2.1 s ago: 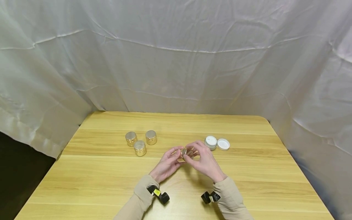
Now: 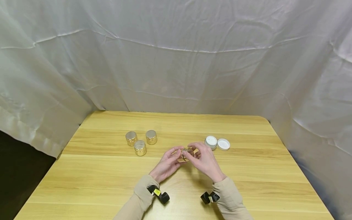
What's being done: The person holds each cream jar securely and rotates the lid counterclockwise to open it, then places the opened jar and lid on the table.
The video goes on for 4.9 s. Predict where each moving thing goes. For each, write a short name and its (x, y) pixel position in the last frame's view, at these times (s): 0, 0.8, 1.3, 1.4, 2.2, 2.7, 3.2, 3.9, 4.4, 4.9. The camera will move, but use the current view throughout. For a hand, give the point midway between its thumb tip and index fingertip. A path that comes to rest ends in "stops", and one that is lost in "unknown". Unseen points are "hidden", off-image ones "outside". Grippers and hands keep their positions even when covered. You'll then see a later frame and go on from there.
gold lid with white lining: (188, 153) (188, 153) (190, 153) (191, 153) (195, 149) (195, 148) (194, 150) (195, 148) (194, 145) (194, 144)
right hand: (187, 151) (185, 153) (187, 154) (188, 153) (193, 148) (195, 147) (195, 148) (195, 145) stops

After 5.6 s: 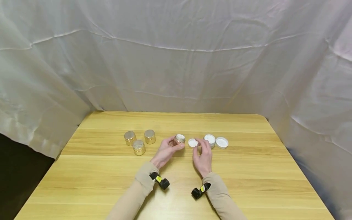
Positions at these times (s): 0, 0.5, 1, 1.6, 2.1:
left hand: (184, 142) (185, 141) (186, 142) (178, 143) (163, 146)
right hand: (196, 143) (200, 152) (201, 156) stops

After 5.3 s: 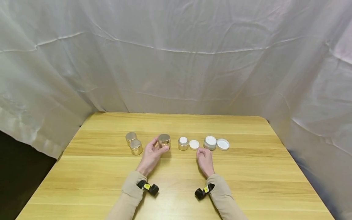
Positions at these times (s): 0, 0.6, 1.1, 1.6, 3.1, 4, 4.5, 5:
gold cream jar: (164, 144) (176, 151) (178, 154) stops
shiny gold lid: (164, 138) (178, 145) (181, 149) (181, 152) (183, 154) stops
left hand: (167, 142) (176, 147) (178, 147) (179, 148) stops
right hand: (200, 157) (198, 154) (196, 153) (188, 149) (178, 154) (179, 153) (179, 154) (181, 152)

